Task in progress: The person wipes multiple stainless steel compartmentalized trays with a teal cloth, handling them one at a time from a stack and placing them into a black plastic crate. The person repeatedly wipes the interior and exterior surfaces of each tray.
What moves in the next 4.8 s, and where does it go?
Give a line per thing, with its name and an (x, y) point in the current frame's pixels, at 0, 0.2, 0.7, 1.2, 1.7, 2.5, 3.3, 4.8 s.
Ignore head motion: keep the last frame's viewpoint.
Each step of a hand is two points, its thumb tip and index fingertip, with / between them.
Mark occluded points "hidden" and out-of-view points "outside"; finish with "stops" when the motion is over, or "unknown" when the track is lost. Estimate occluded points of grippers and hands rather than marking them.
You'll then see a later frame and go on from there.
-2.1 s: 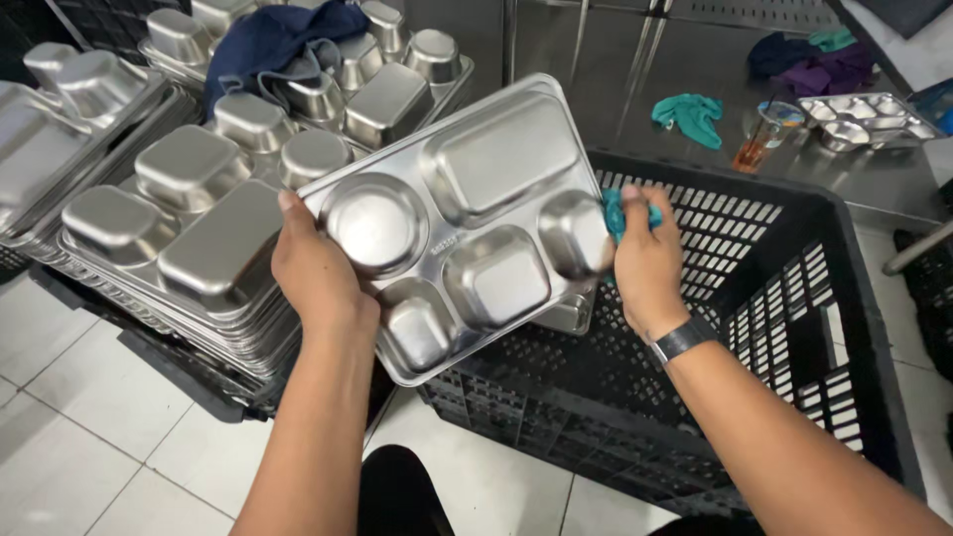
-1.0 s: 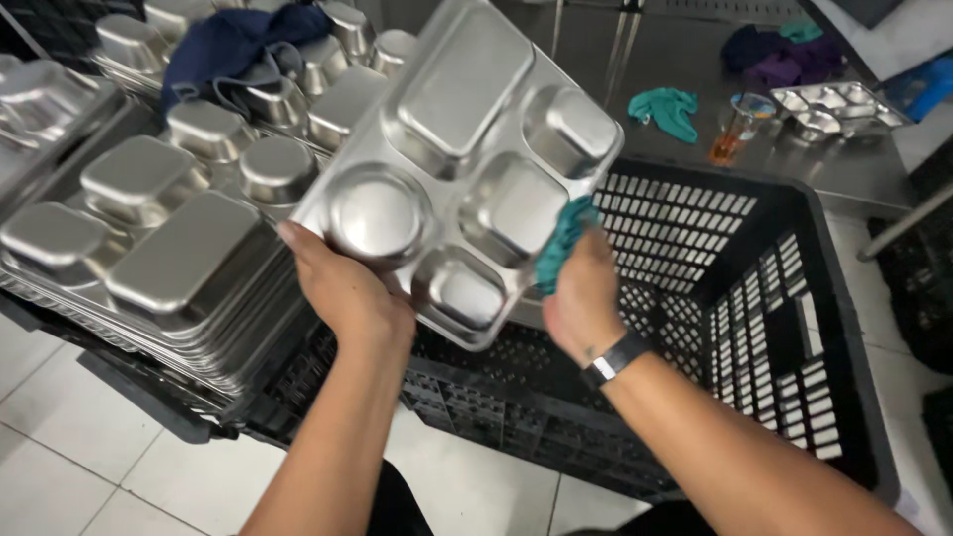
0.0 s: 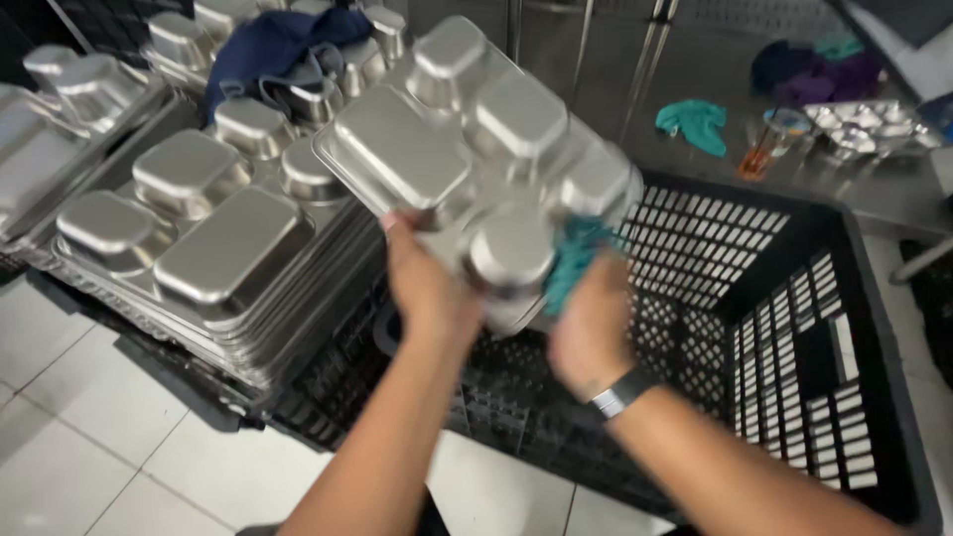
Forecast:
stainless steel compartment tray: (476, 167) (444, 164) (511, 201) (489, 157) (480, 178) (448, 168) (502, 228) (496, 231)
teal wiping cloth: (576, 259) (532, 299) (709, 183) (581, 268) (679, 175) (544, 275) (568, 226) (553, 301)
left hand: (383, 218)/(419, 199) (377, 216)/(416, 190) (281, 195)/(354, 164) (329, 235)/(384, 219) (362, 181)/(409, 186) (320, 215)/(365, 186) (426, 230)/(468, 227) (410, 276)/(432, 193)
right hand: (612, 252)/(589, 245) (555, 268)/(529, 278) (721, 168)/(692, 156) (610, 237)/(580, 236) (710, 154)/(678, 153) (554, 265)/(546, 241) (547, 245)/(564, 205) (560, 296)/(555, 266)

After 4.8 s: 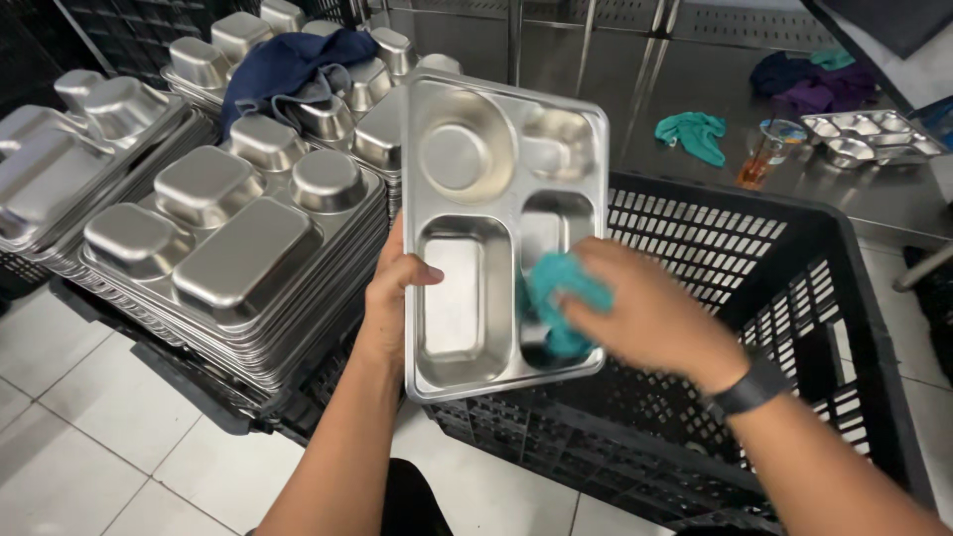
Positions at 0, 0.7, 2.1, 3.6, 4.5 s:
stainless steel compartment tray: (506, 235) (512, 231) (541, 226) (537, 289) hidden
stainless steel compartment tray: (226, 217) (226, 217) (226, 217) (226, 217) (233, 185)
teal wiping cloth: (563, 302) (607, 235) (581, 265) (553, 235) (496, 304)
left hand: (426, 279)/(446, 200) (428, 282)/(450, 203) (540, 226)/(525, 211) (441, 239)/(446, 223) (314, 250)/(229, 175)
right hand: (569, 298)/(564, 269) (593, 250)/(586, 238) (566, 303)/(585, 277) (553, 250)/(557, 236) (488, 314)/(496, 293)

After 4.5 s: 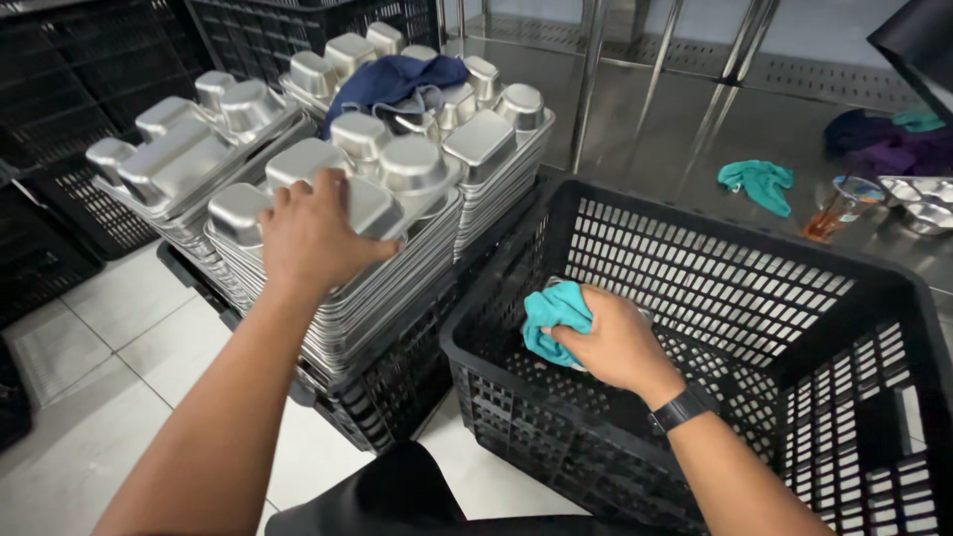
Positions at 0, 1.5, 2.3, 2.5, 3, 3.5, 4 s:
stainless steel compartment tray: (335, 186) (619, 244) (625, 235) (639, 234) (616, 238) (582, 224) (587, 219)
teal wiping cloth: (555, 320) (748, 224) (604, 310) (602, 284) (638, 317) (539, 321) (534, 348)
left hand: (397, 251)/(335, 177) (535, 271)/(570, 279) (561, 268)/(584, 247) (577, 279)/(595, 254) (527, 247)/(574, 260) (495, 231)/(545, 252) (497, 240)/(535, 242)
right hand: (547, 329)/(555, 310) (706, 229)/(730, 202) (629, 277)/(617, 292) (624, 251)/(607, 252) (653, 270)/(651, 267) (508, 375)/(516, 326) (552, 361)/(541, 353)

